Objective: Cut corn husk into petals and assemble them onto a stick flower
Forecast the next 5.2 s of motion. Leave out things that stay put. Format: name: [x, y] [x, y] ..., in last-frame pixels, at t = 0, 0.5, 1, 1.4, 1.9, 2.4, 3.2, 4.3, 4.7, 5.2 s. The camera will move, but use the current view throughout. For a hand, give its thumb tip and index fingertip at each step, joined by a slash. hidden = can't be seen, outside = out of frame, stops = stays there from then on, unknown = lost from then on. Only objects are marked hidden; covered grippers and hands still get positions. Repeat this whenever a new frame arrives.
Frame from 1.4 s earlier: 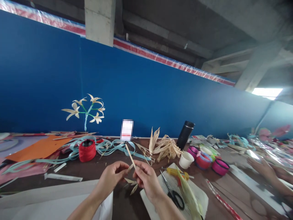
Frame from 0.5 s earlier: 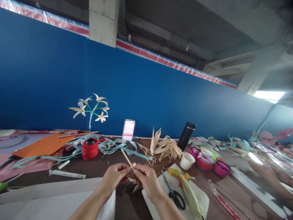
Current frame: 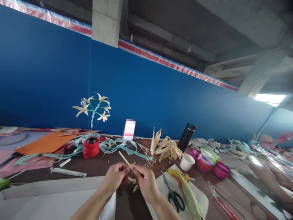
thin wooden stick: [128, 163] [126, 162] [126, 161] [126, 160] [126, 160] [128, 159] [140, 155] [142, 154] [129, 161] [128, 161]
right hand: [134, 171]/[130, 165] [139, 177]/[130, 164] [139, 176]/[131, 163] [138, 176]/[131, 162] [140, 179]/[131, 162] [141, 178]/[133, 161] [146, 165]/[146, 152] [147, 166]/[142, 156] [135, 170]/[131, 163] [138, 173]/[132, 162]

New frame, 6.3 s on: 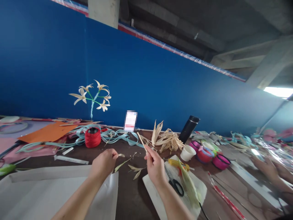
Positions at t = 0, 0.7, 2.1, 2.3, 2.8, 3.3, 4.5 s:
thin wooden stick: [143, 145] [141, 154] [142, 150] [141, 151] [138, 151] [142, 147] [149, 146]
left hand: [117, 154]/[117, 158] [119, 156]/[120, 156] [132, 158]/[134, 155] [133, 157]/[135, 153] [137, 159]/[135, 163] [140, 164]/[138, 167] [138, 161]/[138, 165]
right hand: [149, 153]/[145, 145] [145, 163]/[144, 164] [143, 161]/[144, 163] [143, 163]/[143, 165] [137, 163]/[138, 164] [140, 157]/[138, 157] [142, 156]/[143, 156]

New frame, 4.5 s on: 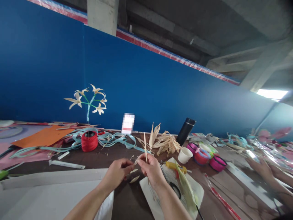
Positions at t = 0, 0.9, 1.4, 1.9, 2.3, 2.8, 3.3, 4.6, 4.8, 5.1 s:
thin wooden stick: [146, 149] [147, 148] [146, 147] [131, 154] [145, 148] [139, 153] [139, 154] [145, 151] stops
small corn husk petal: [136, 161] [137, 160] [135, 158] [133, 153] [135, 160] [132, 163] [133, 164] [135, 162] stops
left hand: [135, 164]/[134, 168] [134, 162]/[133, 166] [133, 160]/[132, 164] [129, 157]/[129, 159] [132, 162]/[133, 164] [131, 160]/[131, 162] [133, 161]/[133, 164] stops
right hand: [139, 159]/[140, 160] [142, 156]/[140, 160] [146, 152]/[141, 153] [137, 160]/[133, 157] [141, 156]/[137, 156] [135, 165]/[135, 167] [132, 168]/[133, 167] [139, 159]/[140, 164] stops

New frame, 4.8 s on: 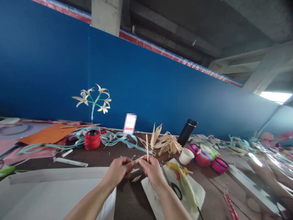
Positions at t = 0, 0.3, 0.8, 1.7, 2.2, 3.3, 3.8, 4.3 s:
thin wooden stick: [147, 150] [148, 150] [148, 150] [142, 154] [140, 154] [153, 147] stops
small corn husk petal: [137, 160] [137, 160] [136, 160] [134, 162] [135, 165] [143, 158] stops
left hand: [136, 162]/[135, 165] [136, 162]/[135, 164] [136, 162]/[134, 165] [133, 158]/[133, 161] [134, 163]/[135, 165] [104, 152]/[105, 154] [101, 161]/[102, 164] [121, 155]/[119, 158]
right hand: [140, 159]/[141, 163] [141, 158]/[141, 162] [139, 160]/[140, 160] [137, 165]/[136, 167] [134, 167]/[134, 169] [143, 156]/[144, 158] stops

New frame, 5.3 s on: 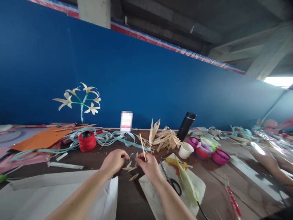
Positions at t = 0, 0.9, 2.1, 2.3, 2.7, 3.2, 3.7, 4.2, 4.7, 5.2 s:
thin wooden stick: [143, 149] [143, 149] [126, 155] [127, 155] [127, 154] [126, 156] [124, 153] [124, 153] [126, 151] [125, 155]
small corn husk petal: [136, 159] [132, 163] [130, 154] [131, 157] [130, 156] [130, 157] [128, 158] [127, 158] [128, 157] [128, 154]
left hand: [128, 157]/[128, 160] [132, 162]/[131, 166] [129, 158]/[129, 159] [131, 160]/[130, 162] [129, 159]/[128, 162] [130, 159]/[128, 162] [129, 158]/[127, 163] [128, 158]/[126, 162] [128, 159]/[127, 162] [128, 156]/[127, 160]
right hand: [137, 158]/[138, 159] [133, 159]/[135, 161] [132, 161]/[129, 157] [131, 162]/[128, 158] [132, 161]/[129, 157] [132, 162]/[129, 157] [136, 163]/[129, 154] [138, 165]/[128, 153] [141, 163]/[132, 151] [132, 160]/[130, 153]

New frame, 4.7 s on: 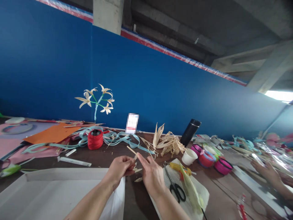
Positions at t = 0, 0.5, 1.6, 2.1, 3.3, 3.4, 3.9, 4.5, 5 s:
thin wooden stick: [134, 152] [133, 155] [134, 151] [133, 154] [134, 155] [133, 156] [136, 152] [143, 151] [143, 152]
small corn husk petal: [136, 158] [136, 155] [136, 157] [136, 154] [136, 155] [136, 155] [136, 158] [134, 166] [134, 166]
left hand: [137, 159]/[134, 163] [136, 157]/[134, 161] [137, 159]/[135, 163] [135, 157]/[134, 161] [136, 158]/[134, 161] [137, 159]/[134, 162] [138, 160]/[135, 164] [128, 157]/[129, 160] [131, 160]/[131, 163]
right hand: [148, 165]/[140, 152] [140, 161]/[137, 154] [147, 165]/[140, 152] [140, 161]/[137, 154] [141, 161]/[139, 153] [139, 163]/[135, 156] [146, 161]/[140, 153] [148, 158]/[144, 156] [149, 158]/[144, 158]

